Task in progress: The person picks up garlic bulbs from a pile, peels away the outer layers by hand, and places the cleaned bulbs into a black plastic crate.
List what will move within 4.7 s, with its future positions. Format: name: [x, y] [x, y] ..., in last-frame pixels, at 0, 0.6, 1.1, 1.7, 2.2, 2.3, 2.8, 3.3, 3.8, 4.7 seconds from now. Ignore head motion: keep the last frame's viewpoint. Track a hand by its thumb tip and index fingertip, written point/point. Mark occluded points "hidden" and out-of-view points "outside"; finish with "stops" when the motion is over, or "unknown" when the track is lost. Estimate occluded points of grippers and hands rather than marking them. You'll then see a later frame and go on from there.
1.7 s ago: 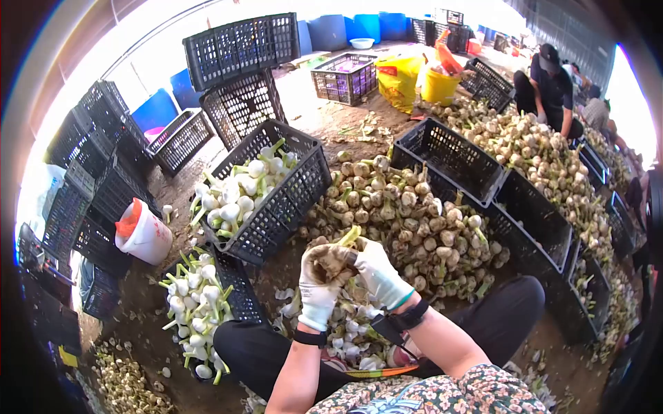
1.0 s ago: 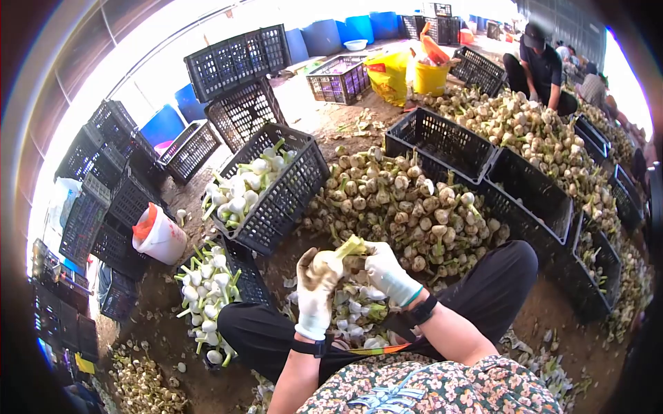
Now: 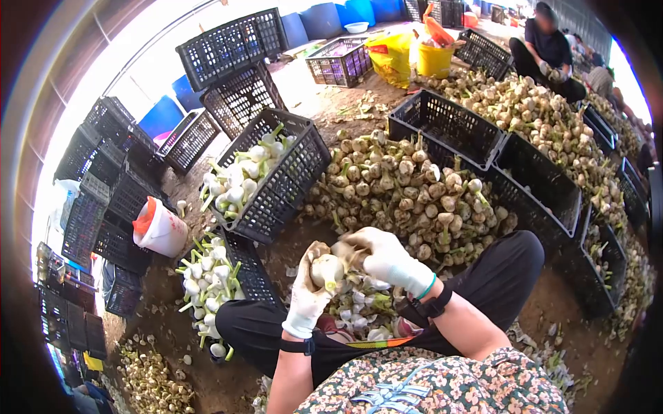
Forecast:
garlic bulb with stalk: [326, 270] [331, 270] [310, 248] hidden hidden hidden hidden hidden hidden hidden
garlic bulb with stalk: hidden hidden hidden [399, 205] [349, 234] [349, 238] [350, 243] [352, 243] [353, 249] [337, 260]
left hand: [342, 282]/[318, 246] [349, 283]/[322, 243] [285, 243]/[296, 226] [316, 198]/[322, 195] [357, 248]/[339, 225] [358, 254]/[341, 232] [361, 257]/[343, 236] [359, 250]/[345, 230] [346, 250]/[348, 238] [343, 272]/[335, 238]
right hand: [353, 254]/[347, 244] [347, 262]/[345, 254] [363, 249]/[366, 248] [396, 206]/[397, 201] [357, 223]/[354, 222] [351, 231]/[349, 228] [361, 241]/[355, 230] [369, 243]/[364, 234] [383, 245]/[381, 233] [352, 253]/[351, 245]

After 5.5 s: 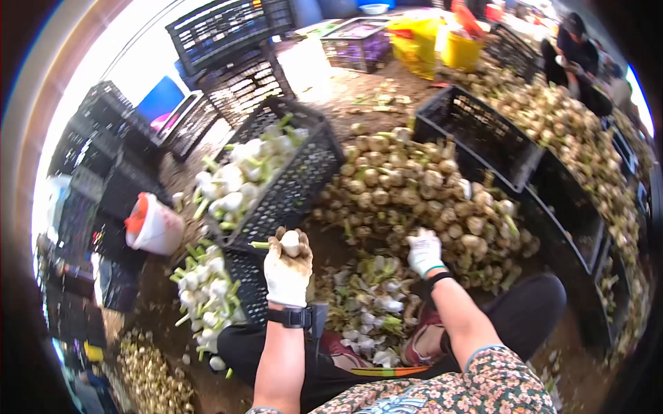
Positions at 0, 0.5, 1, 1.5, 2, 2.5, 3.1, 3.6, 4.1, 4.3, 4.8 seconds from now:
garlic bulb with stalk: hidden [360, 269] [333, 306] [348, 303] [339, 318] [343, 324] [333, 316] [339, 307] [339, 309] [342, 309] [345, 307]
left hand: [269, 237]/[280, 230] [351, 290]/[328, 261] [354, 316]/[321, 289] [335, 313]/[351, 292] [348, 337]/[329, 290] [362, 337]/[338, 293] [344, 322]/[323, 298] [356, 315]/[329, 295] [355, 317]/[330, 303] [356, 319]/[335, 303] [359, 319]/[336, 305]
right hand: [414, 246]/[410, 243] [379, 259]/[363, 248] [350, 307]/[343, 294] [378, 303]/[372, 287] [390, 283]/[383, 276] [368, 319]/[364, 309] [359, 308]/[356, 288] [340, 307]/[349, 280] [352, 313]/[346, 292] [357, 310]/[350, 297] [361, 309]/[354, 291]

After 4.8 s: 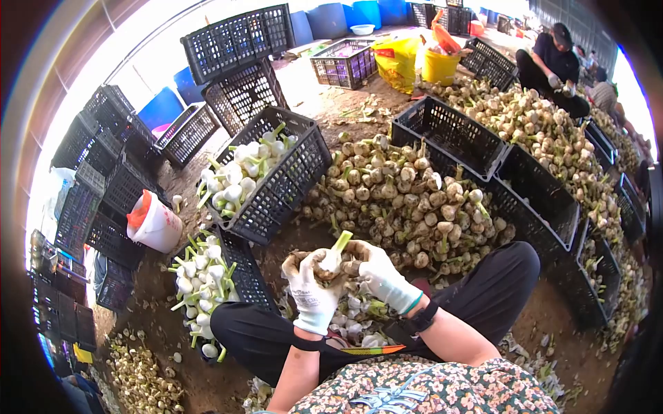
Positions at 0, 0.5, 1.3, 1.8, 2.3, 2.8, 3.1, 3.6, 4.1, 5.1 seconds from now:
garlic bulb with stalk: [329, 262] [330, 265] [325, 263] [323, 266] [326, 264] [319, 269] [331, 274] [329, 270] [319, 272] [300, 257]
left hand: [342, 274]/[322, 254] [341, 274]/[325, 253] [335, 275]/[317, 255] [338, 276]/[316, 251] [344, 277]/[317, 257] [330, 273]/[315, 252] [326, 287]/[325, 256] [332, 271]/[313, 255] [315, 276]/[306, 254] [274, 259]/[285, 245]
right hand: [344, 264]/[337, 252] [345, 263]/[341, 248] [340, 261]/[332, 250] [336, 263]/[334, 255] [338, 259]/[337, 256] [342, 268]/[341, 262] [350, 257]/[347, 255] [348, 265]/[347, 257] [349, 264]/[348, 247] [373, 283]/[376, 282]

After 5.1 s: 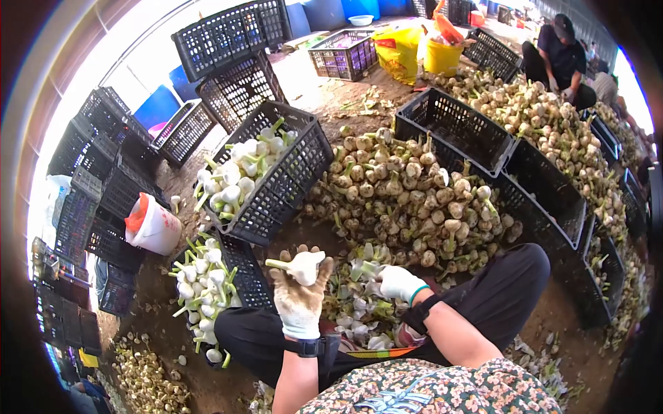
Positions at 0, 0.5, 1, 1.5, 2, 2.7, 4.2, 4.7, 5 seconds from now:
garlic bulb with stalk: [304, 267] [298, 259] [267, 179] hidden hidden hidden hidden hidden hidden
garlic bulb with stalk: hidden hidden hidden [353, 199] [343, 228] [355, 271] [337, 263] [322, 239] hidden
left hand: [275, 270]/[287, 254] [276, 249]/[287, 242] [240, 187]/[256, 174] [323, 212]/[308, 204] [353, 242]/[337, 220] [365, 279]/[347, 255] [335, 263]/[328, 249] [302, 229]/[312, 223] [281, 183]/[291, 172]
right hand: [380, 285]/[382, 283] [323, 239]/[316, 231] [357, 231]/[356, 225] [351, 195]/[353, 190] [348, 220]/[346, 213] [372, 276]/[371, 260] [362, 266]/[362, 260] [409, 226]/[409, 220] [440, 174]/[438, 170]

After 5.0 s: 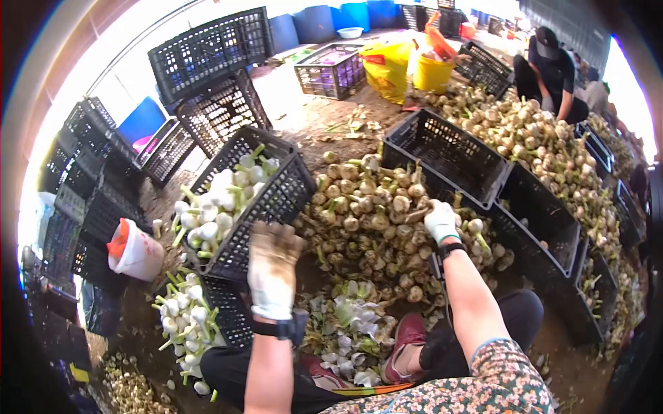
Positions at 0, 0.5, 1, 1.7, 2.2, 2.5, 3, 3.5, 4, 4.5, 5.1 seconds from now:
garlic bulb with stalk: [423, 210] [341, 301] [336, 318] [345, 324] [344, 329] [346, 330] [336, 330] [326, 346] [326, 331] [323, 307] [350, 302]
left hand: [254, 238]/[266, 224] [351, 308]/[332, 280] [356, 329]/[330, 312] [358, 340]/[333, 303] [348, 342]/[334, 310] [326, 326]/[351, 317] [349, 346]/[334, 314] [347, 359]/[324, 315] [332, 341]/[310, 311] [299, 309]/[308, 292] [362, 305]/[358, 295]
right hand: [429, 209]/[427, 204] [350, 301]/[343, 292] [344, 315]/[341, 301] [348, 324]/[345, 310] [359, 335]/[350, 319] [365, 328]/[360, 320] [362, 320]/[356, 309] [345, 349]/[339, 334] [348, 333]/[348, 324] [384, 301]/[383, 295] [362, 300]/[362, 298]

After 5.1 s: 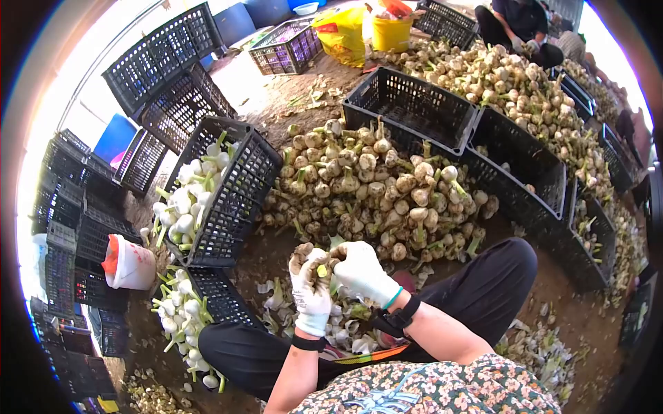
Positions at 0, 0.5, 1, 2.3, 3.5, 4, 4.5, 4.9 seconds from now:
garlic bulb with stalk: [319, 265] [300, 252] hidden hidden hidden hidden hidden hidden
garlic bulb with stalk: hidden hidden [411, 180] [324, 284] [309, 278] [312, 277] [301, 278] [233, 205]
left hand: [331, 267]/[324, 257] [275, 255]/[283, 238] [304, 209]/[295, 188] [337, 288]/[314, 257] [307, 279]/[293, 266] [320, 273]/[303, 268] [285, 279]/[286, 264] [204, 221]/[222, 204]
right hand: [332, 262]/[333, 260] [358, 265]/[363, 257] [424, 177]/[421, 174] [350, 272]/[337, 264] [329, 287]/[329, 278] [334, 280]/[332, 269] [353, 252]/[356, 243] [359, 213]/[362, 207]

